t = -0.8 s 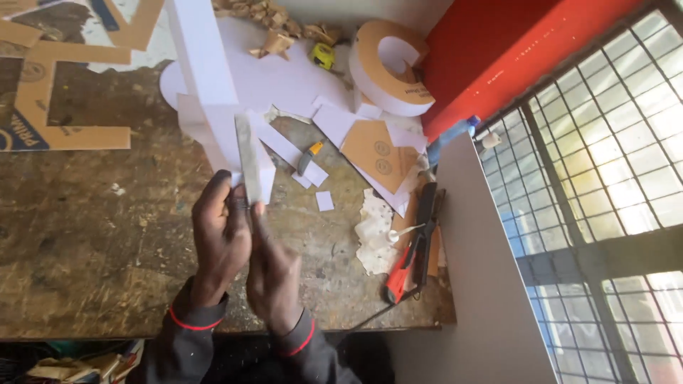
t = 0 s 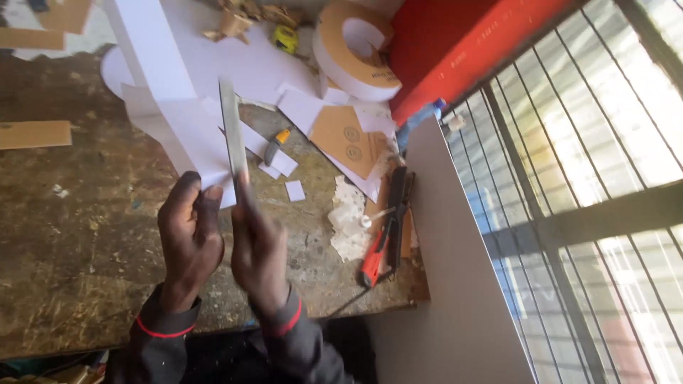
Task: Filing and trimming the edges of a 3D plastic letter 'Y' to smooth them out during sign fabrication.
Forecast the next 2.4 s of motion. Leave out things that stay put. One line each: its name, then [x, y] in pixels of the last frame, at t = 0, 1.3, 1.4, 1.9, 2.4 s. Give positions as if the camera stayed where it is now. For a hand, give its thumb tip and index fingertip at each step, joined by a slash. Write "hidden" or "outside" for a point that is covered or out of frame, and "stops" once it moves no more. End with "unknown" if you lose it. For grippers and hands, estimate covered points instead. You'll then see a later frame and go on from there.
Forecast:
white 3D plastic letter Y: [174, 98] [182, 117] [189, 123] [199, 126] [190, 138]
flat metal file: [233, 133] [246, 186] [244, 185] [251, 237] [254, 194]
left hand: [207, 189]/[209, 210] [221, 223]/[225, 232] [219, 221]/[224, 228] [233, 233]/[236, 243] [234, 241]/[238, 240]
right hand: [236, 223]/[239, 182] [255, 261]/[248, 229] [252, 256]/[249, 222] [265, 288]/[262, 253] [265, 257]/[262, 224]

